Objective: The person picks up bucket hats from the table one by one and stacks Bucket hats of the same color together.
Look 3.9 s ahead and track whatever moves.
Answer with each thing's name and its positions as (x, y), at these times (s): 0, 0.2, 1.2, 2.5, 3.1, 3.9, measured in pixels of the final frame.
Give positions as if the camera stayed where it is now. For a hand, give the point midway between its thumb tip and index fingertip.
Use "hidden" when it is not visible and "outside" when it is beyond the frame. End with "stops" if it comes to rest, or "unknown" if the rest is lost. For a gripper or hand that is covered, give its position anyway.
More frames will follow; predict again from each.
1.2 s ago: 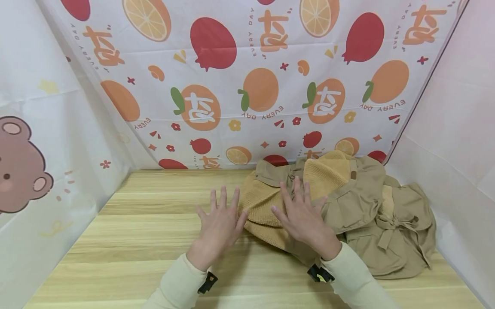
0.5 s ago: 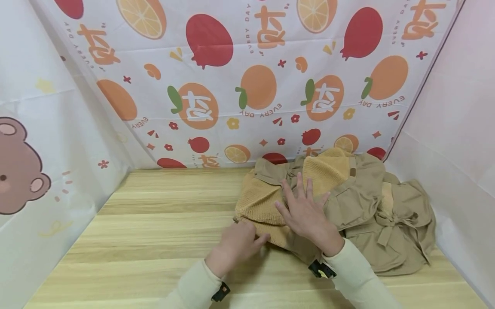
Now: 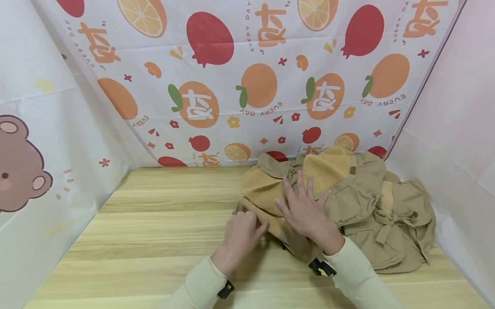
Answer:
khaki bucket hat with straw crown and ribbon: (268, 204) (268, 202) (263, 195) (225, 214) (217, 208) (181, 196)
left hand: (248, 228) (242, 217) (227, 208) (174, 206) (158, 203) unknown
right hand: (267, 189) (268, 188) (271, 186) (265, 198) (255, 193) (220, 182)

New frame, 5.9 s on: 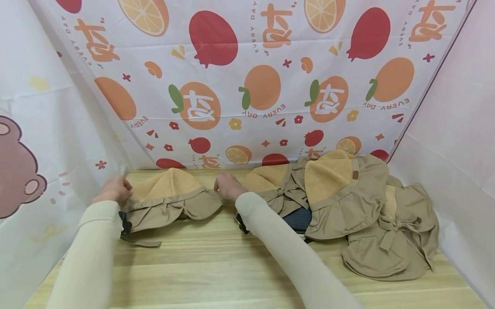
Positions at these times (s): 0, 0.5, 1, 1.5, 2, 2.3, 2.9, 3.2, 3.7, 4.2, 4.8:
khaki bucket hat with straw crown and bow: (272, 188) (272, 188) (272, 188) (272, 188) (272, 188) (272, 188) (278, 197) (279, 196) (278, 196) (275, 198) (279, 203)
right hand: (205, 190) (204, 191) (202, 191) (221, 185) (261, 193) (270, 192) (275, 192) (275, 192) (274, 194) (278, 192) (282, 191)

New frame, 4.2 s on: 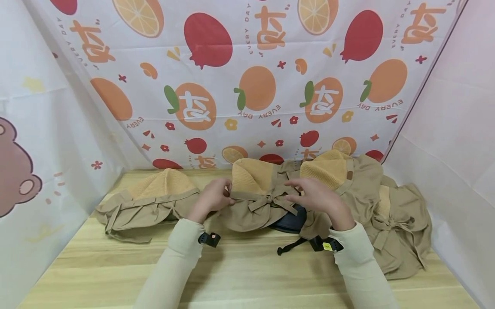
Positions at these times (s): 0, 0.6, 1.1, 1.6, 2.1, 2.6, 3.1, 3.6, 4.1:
khaki bucket hat with straw crown and bow: (255, 196) (250, 198) (255, 203) (254, 207) (256, 213) (256, 218) (253, 218) (247, 213) (230, 209)
left hand: (218, 199) (209, 200) (201, 200) (190, 202) (182, 200) (180, 199) (186, 197) (173, 198) (163, 197)
right hand: (272, 192) (276, 191) (278, 189) (276, 186) (270, 190) (272, 205) (274, 209) (272, 203) (267, 196)

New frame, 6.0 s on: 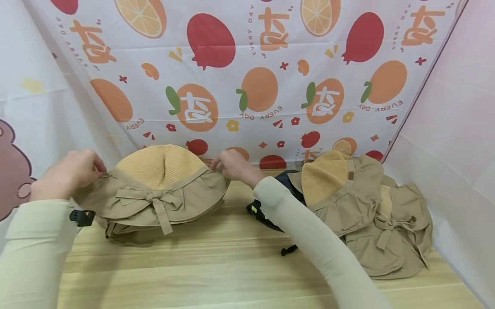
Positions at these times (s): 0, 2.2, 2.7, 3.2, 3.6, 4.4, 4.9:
khaki bucket hat with straw crown and bow: (159, 189) (166, 197) (172, 197) (178, 197) (180, 196) (175, 195) (175, 195)
right hand: (205, 167) (201, 184) (175, 189) (172, 201) (174, 202) (190, 194) (249, 189)

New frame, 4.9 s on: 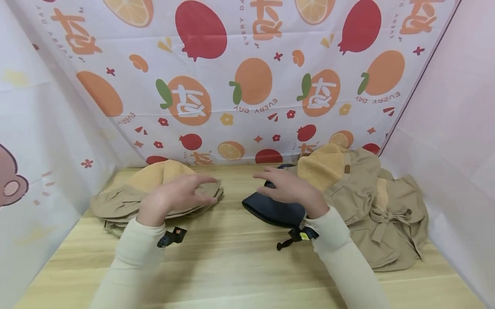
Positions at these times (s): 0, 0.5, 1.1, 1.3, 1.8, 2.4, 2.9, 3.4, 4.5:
khaki bucket hat with straw crown and brown tag: (339, 180) (339, 180) (339, 180) (339, 180) (337, 186) (334, 185) (326, 186) (304, 199) (275, 210)
left hand: (204, 192) (240, 203) (286, 206) (288, 208) (299, 204) (301, 192) (287, 192) (261, 200) (223, 208)
right hand: (242, 185) (288, 182) (319, 176) (323, 176) (326, 176) (307, 188) (311, 189) (315, 180) (302, 188)

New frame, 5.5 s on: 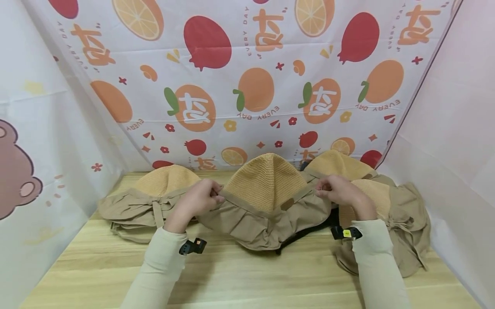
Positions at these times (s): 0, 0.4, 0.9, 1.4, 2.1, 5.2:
khaki bucket hat with straw crown and brown tag: (267, 204) (264, 198) (259, 200) (256, 203) (251, 210) (163, 185)
left hand: (205, 200) (201, 193) (197, 190) (192, 201) (181, 210) unknown
right hand: (305, 195) (301, 192) (294, 198) (293, 200) (289, 204) (195, 180)

